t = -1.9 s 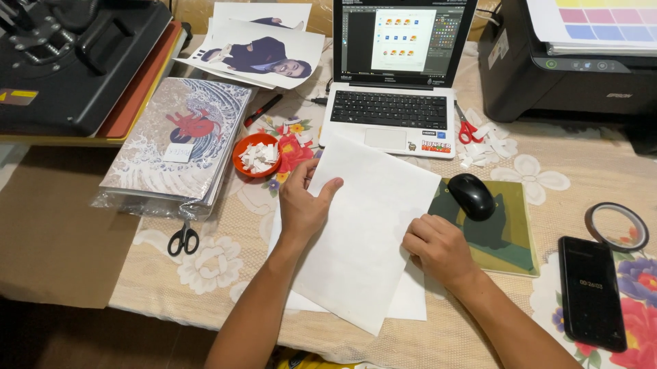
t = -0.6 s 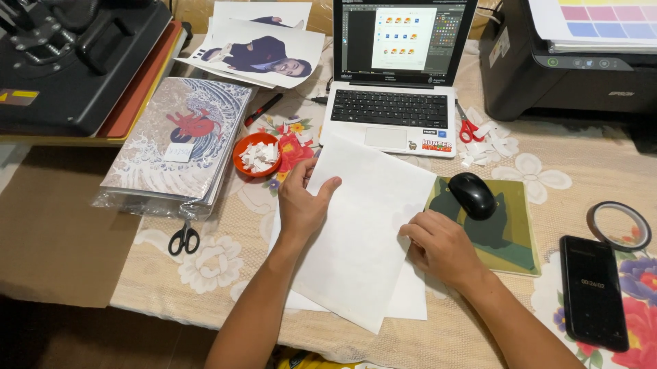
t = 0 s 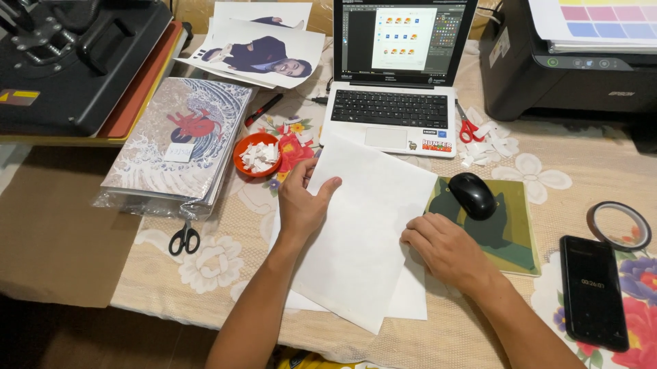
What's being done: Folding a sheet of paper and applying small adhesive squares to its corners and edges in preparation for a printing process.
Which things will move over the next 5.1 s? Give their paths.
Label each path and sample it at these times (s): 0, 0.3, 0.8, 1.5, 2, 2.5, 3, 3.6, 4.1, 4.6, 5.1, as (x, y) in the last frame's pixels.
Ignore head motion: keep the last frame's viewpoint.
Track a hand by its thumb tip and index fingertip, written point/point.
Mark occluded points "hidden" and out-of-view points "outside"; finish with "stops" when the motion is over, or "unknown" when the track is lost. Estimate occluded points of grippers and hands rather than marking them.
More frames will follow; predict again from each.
folded white paper sheet: (359, 232) (359, 225) (358, 220) (388, 234) (396, 240) (401, 239) (373, 251) (384, 257) stops
small white adhesive tape strip: hidden hidden (420, 235) hidden hidden hidden (484, 194) (430, 222) (422, 229) stops
left hand: (336, 177)/(315, 160) (333, 175)/(311, 157) (324, 170)/(307, 155) (344, 179)/(330, 158) (353, 183)/(340, 162) (363, 190)/(348, 167) (358, 201)/(340, 186) (278, 130)/(293, 120) (297, 120)/(300, 123) (342, 128)/(344, 127) (414, 220)/(418, 217)
right hand: (409, 236)/(408, 241) (427, 240)/(414, 243) (422, 240)/(427, 236) (422, 256)/(415, 250) (435, 236)/(432, 231) (466, 207)/(468, 204) (500, 200)/(496, 195) (437, 225)/(435, 218) (427, 235)/(422, 235) (431, 235)/(436, 241) (430, 237)/(434, 243)

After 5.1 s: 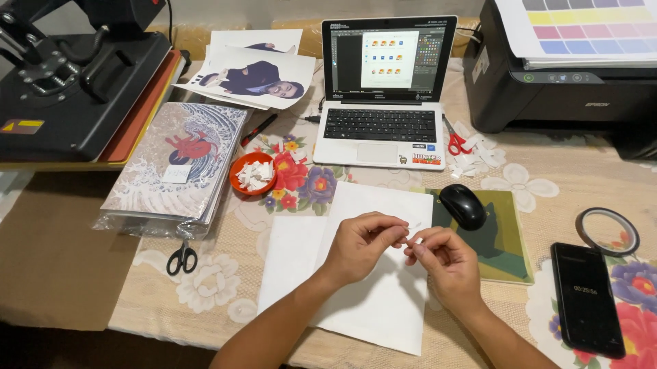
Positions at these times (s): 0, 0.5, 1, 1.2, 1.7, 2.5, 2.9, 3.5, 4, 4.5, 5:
small white adhesive tape strip: (415, 241) (415, 241) (416, 245) (418, 242) (417, 244) (415, 248) (415, 255) (415, 255) (413, 254) (405, 248) (406, 245)
left hand: (402, 232)/(406, 229) (407, 241)/(412, 241) (408, 247)/(415, 247) (407, 247)/(413, 248) (406, 251)/(414, 250) (401, 251)/(409, 257) (405, 262)/(413, 259) (414, 263)/(411, 260) (407, 258)/(408, 259) (398, 241)/(396, 244) (400, 248)/(387, 234)
right hand: (418, 248)/(422, 253) (414, 250)/(420, 254) (416, 252)/(424, 255) (417, 251)/(426, 257) (415, 254)/(424, 258) (408, 257)/(423, 260) (410, 259)/(424, 260) (407, 259)/(424, 265) (409, 263)/(443, 259) (413, 252)/(442, 248) (411, 252)/(443, 248)

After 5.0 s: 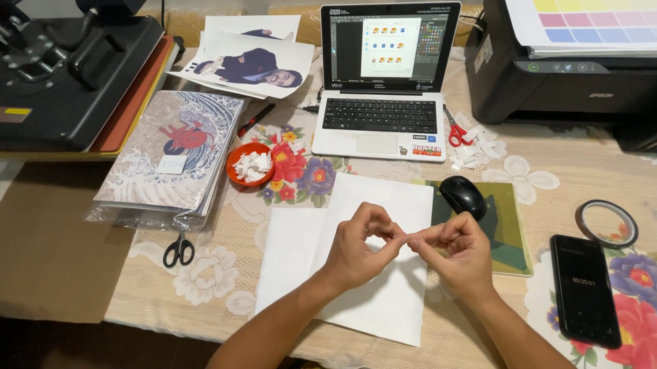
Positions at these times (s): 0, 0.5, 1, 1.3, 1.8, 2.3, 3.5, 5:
small white adhesive tape strip: (408, 237) (410, 248) (408, 252) (409, 247) (414, 248) (416, 248) (415, 251) (420, 240)
left hand: (401, 240)/(388, 225) (401, 248)/(389, 220) (401, 252)/(390, 221) (397, 247)/(384, 213) (408, 246)/(386, 218) (411, 250)/(387, 214) (406, 247)/(387, 214) (405, 247)/(390, 209)
right hand: (412, 243)/(445, 240) (415, 253)/(442, 239) (416, 254)/(437, 240) (414, 259)/(432, 232) (404, 262)/(419, 251) (414, 252)/(427, 254) (426, 247)/(425, 258) (420, 242)/(417, 243)

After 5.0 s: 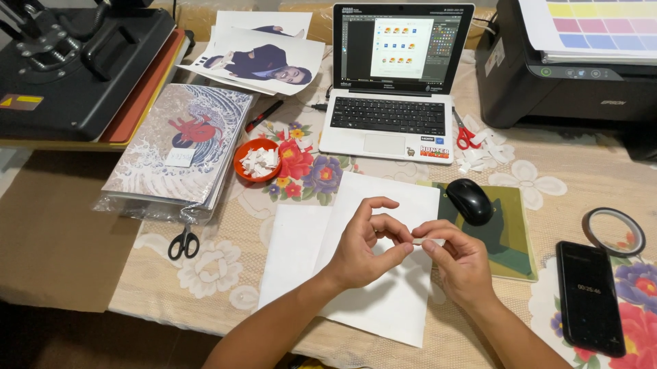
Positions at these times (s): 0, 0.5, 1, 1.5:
small white adhesive tape strip: (427, 242) (419, 240) (249, 164) hidden
left hand: (412, 248)/(398, 210) (404, 238)/(394, 211) (248, 165)/(252, 163) (270, 136)/(273, 126)
right hand: (427, 244)/(423, 245) (423, 247)/(417, 243) (407, 250)/(404, 239) (408, 250)/(405, 243)

